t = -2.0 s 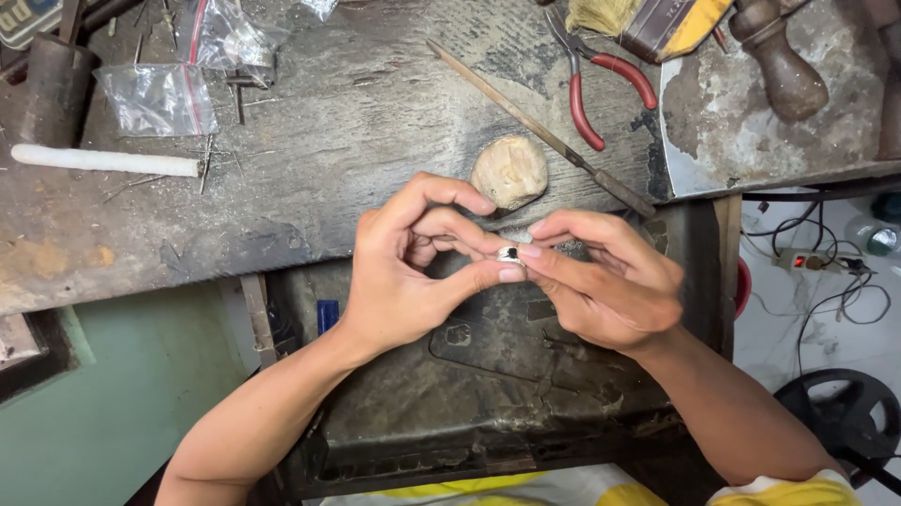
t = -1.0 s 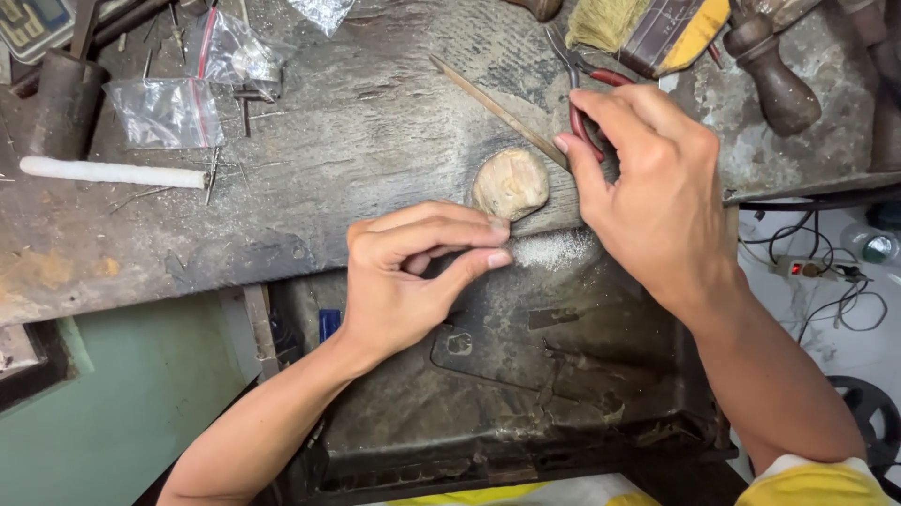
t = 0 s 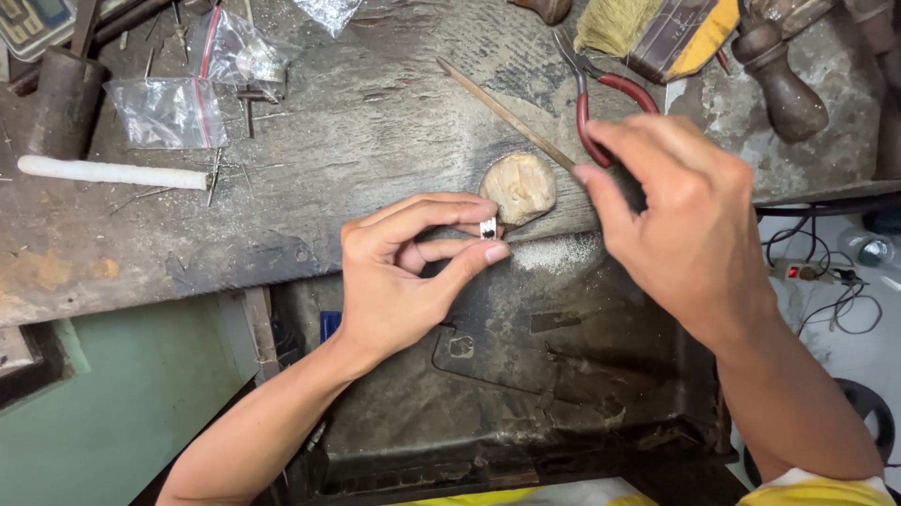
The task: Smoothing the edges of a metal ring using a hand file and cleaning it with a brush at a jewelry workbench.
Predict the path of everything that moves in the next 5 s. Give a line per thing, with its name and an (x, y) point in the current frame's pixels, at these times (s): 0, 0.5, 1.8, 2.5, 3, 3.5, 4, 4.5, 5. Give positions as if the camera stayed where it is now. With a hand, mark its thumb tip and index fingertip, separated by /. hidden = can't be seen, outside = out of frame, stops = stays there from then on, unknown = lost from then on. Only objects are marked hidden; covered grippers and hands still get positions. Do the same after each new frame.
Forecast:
silver ring with dark stone: (489, 228) (481, 217) (524, 202) stops
metal hand file: (549, 148) (549, 147) (563, 305) (552, 288) (546, 247) (563, 280) (544, 235) (555, 272) (558, 277)
left hand: (503, 247)/(489, 215) (489, 235)/(477, 214) (519, 208)/(517, 204) (504, 197)/(515, 210) (505, 196)/(515, 208) (513, 196)/(513, 205) stops
right hand: (582, 157)/(593, 122) (574, 176)/(572, 141) (569, 339)/(578, 313) (560, 331)/(565, 306) (562, 295)/(563, 265) (573, 320)/(580, 292) (561, 283)/(560, 255) (567, 313)/(568, 286) (570, 317)/(572, 290)

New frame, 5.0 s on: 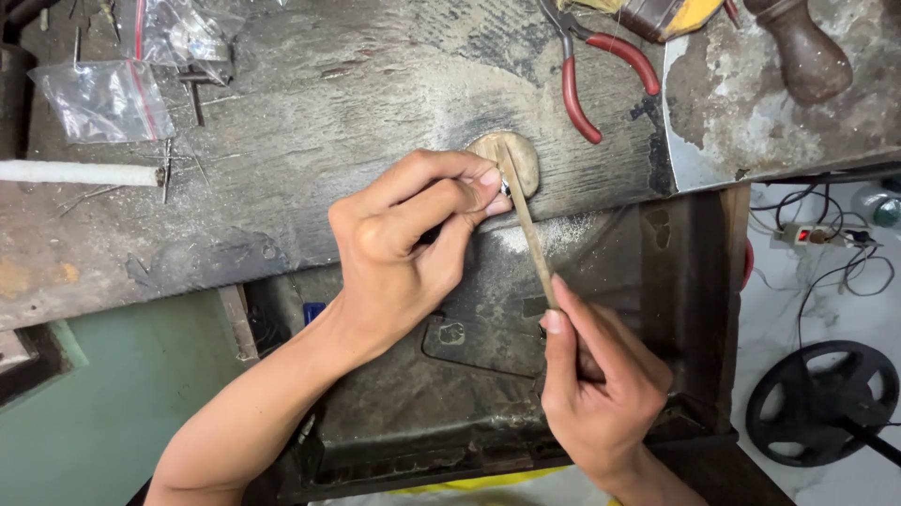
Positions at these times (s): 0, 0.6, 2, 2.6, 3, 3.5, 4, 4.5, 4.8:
metal hand file: (542, 267) (535, 238) (529, 236) (527, 244) (530, 264) (527, 241) (526, 265) (523, 250) (519, 247)
right hand: (556, 309)/(557, 281) (557, 289)/(553, 261) (545, 286)/(548, 259) (540, 287)/(542, 260) (537, 299)/(543, 274) (540, 292)/(541, 266) (529, 298)/(537, 271) (525, 296)/(532, 270) (522, 299)/(528, 272)

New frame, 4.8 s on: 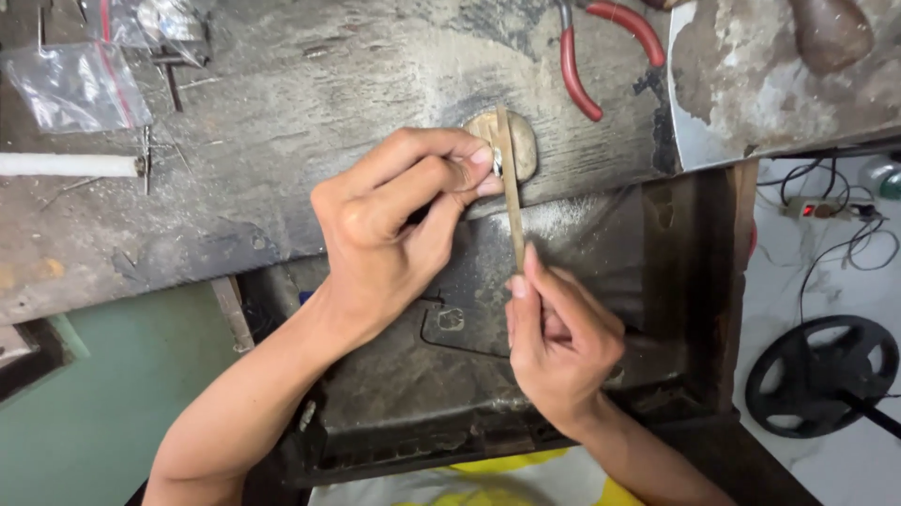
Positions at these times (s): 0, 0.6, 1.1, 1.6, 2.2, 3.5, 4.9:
silver ring with dark stone: (497, 163) (495, 169) (496, 167) (495, 179) (498, 254) (506, 258) (493, 249)
metal hand file: (517, 236) (520, 225) (523, 214) (533, 117) stops
left hand: (485, 164)/(471, 187) (487, 164)/(479, 179) (487, 166)/(476, 183) (491, 180)/(499, 162) (496, 262)/(481, 232) (510, 258)/(485, 218) (502, 268)/(466, 219)
right hand: (521, 289)/(526, 262) (534, 289)/(536, 259) (544, 277)/(544, 243) (567, 135)/(553, 116) (506, 262)/(511, 284) (519, 265)/(529, 298) (511, 247)/(511, 241)

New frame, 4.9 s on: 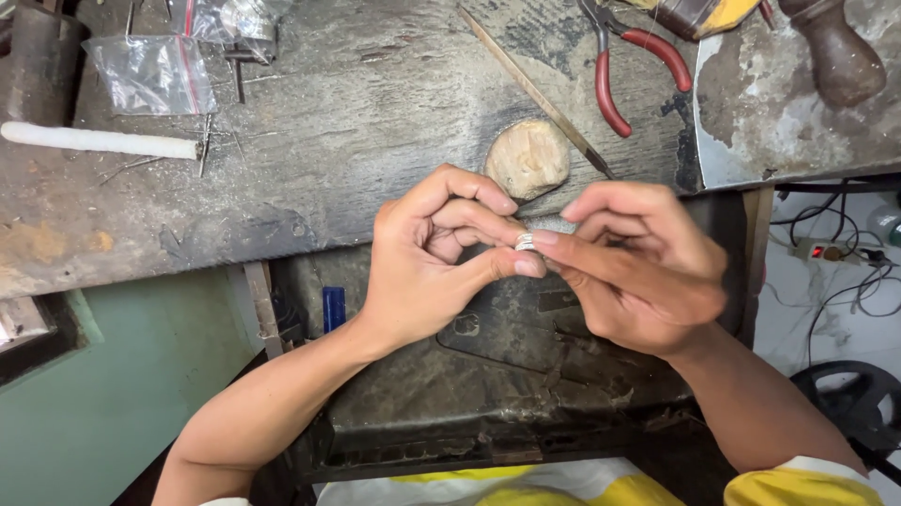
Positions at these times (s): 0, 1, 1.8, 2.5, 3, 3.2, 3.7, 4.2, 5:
silver ring with dark stone: (527, 242) (530, 241) (530, 237) (517, 235) (505, 275) (496, 273) (491, 264) hidden hidden
wide brush with yellow handle: (686, 13) (686, 13) (686, 13) (686, 13) (674, 10) (670, 9) (754, 114) (547, 282) (525, 278)
left hand: (534, 261)/(504, 213) (534, 262)/(504, 219) (534, 258)/(502, 222) (521, 245)/(508, 215) (505, 281)/(486, 234) (499, 276)/(475, 229) (501, 270)/(472, 220) (482, 260)/(454, 217) (467, 251)/(444, 229)
right hand: (544, 242)/(545, 235) (550, 251)/(558, 221) (543, 244)/(550, 222) (635, 11)/outside unknown

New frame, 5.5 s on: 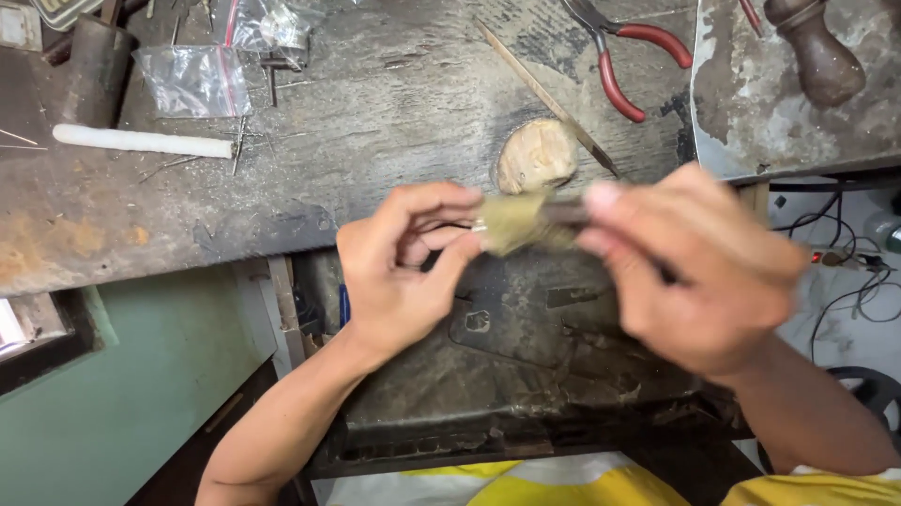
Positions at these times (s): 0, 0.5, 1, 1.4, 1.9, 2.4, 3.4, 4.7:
wide brush with yellow handle: (560, 215) (702, 122) (700, 132) (706, 137) (677, 151) (676, 149) (658, 153) (648, 151)
left hand: (469, 229)/(474, 202) (499, 234)/(478, 228) (504, 236)/(484, 218) (506, 234)/(510, 216) (503, 230)/(495, 209) (496, 223)/(511, 209) (491, 225)/(489, 201) (497, 232)/(472, 211)
right hand: (608, 213)/(610, 214) (716, 123)/(806, 56) (718, 140)/(815, 71) (731, 150)/(831, 83) (706, 166)/(788, 107) (701, 163)/(783, 105) (693, 169)/(770, 110) (689, 169)/(767, 108)

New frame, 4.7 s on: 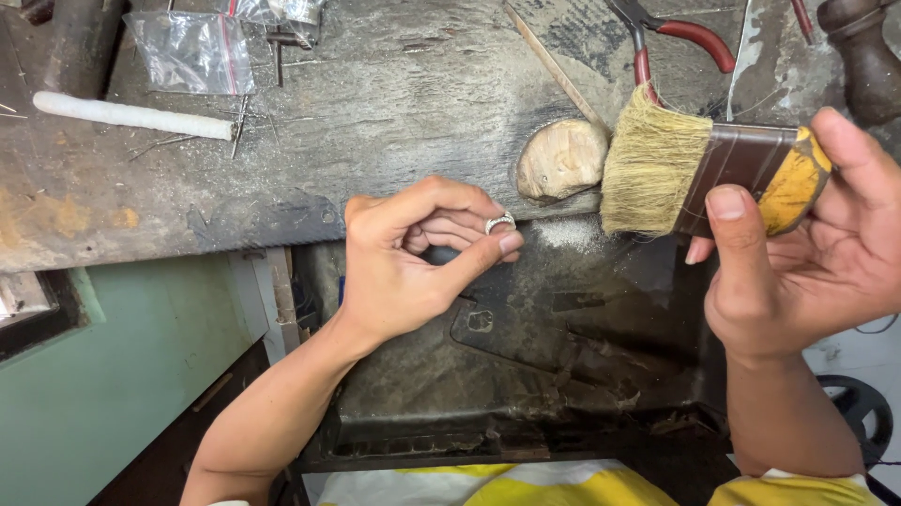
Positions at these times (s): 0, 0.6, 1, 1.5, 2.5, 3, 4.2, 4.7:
silver ring with dark stone: (500, 225) (499, 222) (498, 217) (497, 221) (512, 218) (519, 241) hidden hidden
left hand: (518, 239)/(493, 215) (516, 237)/(486, 226) (517, 234)/(479, 231) (516, 237)/(490, 218) (496, 226)/(497, 235) (502, 255)/(508, 250) (599, 354)/(618, 337) (588, 334)/(594, 330)
right hand: (731, 185)/(826, 125) (733, 185)/(830, 124) (735, 182)/(827, 121) (736, 181)/(828, 120) (734, 183)/(828, 122) (732, 190)/(809, 135) (516, 327)/(516, 342) (510, 328)/(501, 317)

